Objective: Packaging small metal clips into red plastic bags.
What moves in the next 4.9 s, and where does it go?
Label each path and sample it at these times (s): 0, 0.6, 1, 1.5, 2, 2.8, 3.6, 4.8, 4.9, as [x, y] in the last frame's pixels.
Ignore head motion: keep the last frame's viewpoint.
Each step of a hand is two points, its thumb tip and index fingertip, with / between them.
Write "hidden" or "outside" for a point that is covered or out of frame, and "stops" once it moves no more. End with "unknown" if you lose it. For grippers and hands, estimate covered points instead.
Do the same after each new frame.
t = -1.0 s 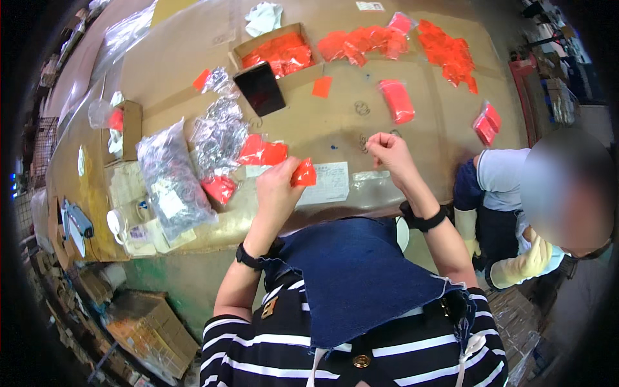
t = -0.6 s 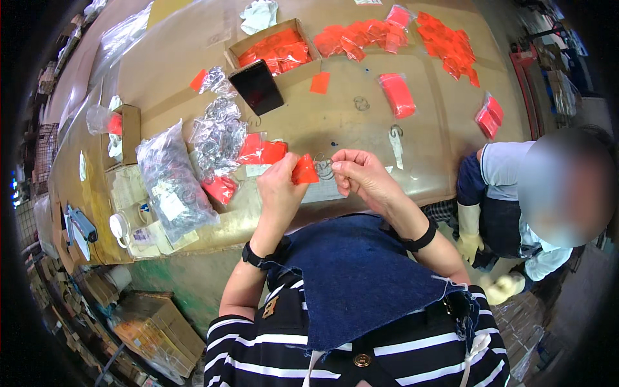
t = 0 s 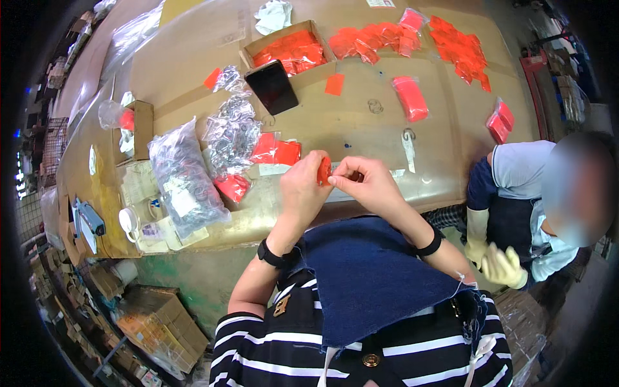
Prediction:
small red plastic bag: [324, 171] [326, 165] [340, 169] [337, 143] [336, 168] hidden hidden hidden hidden
large clear bag of metal clips: [186, 180] [186, 180] [186, 180] [186, 180] [186, 180] [186, 180] [186, 180] [195, 174] [208, 166]
clear jar with white lid: [142, 217] [142, 217] [142, 217] [142, 217] [142, 217] [142, 217] [142, 217] [151, 175] [155, 164]
left hand: [333, 172]/[323, 162] [332, 170]/[329, 145] [328, 168]/[329, 161] [317, 160]/[311, 146] [325, 169]/[323, 168] [288, 172]/[284, 160] [227, 223]/[220, 222] [172, 179]/[166, 172] [177, 169]/[170, 161]
right hand: [329, 181]/[334, 178] [343, 168]/[346, 163] [344, 166]/[348, 162] [353, 148]/[358, 146] [338, 169]/[340, 167] [343, 154]/[336, 152] [354, 210]/[349, 209] [241, 190]/[251, 197] [257, 181]/[266, 190]

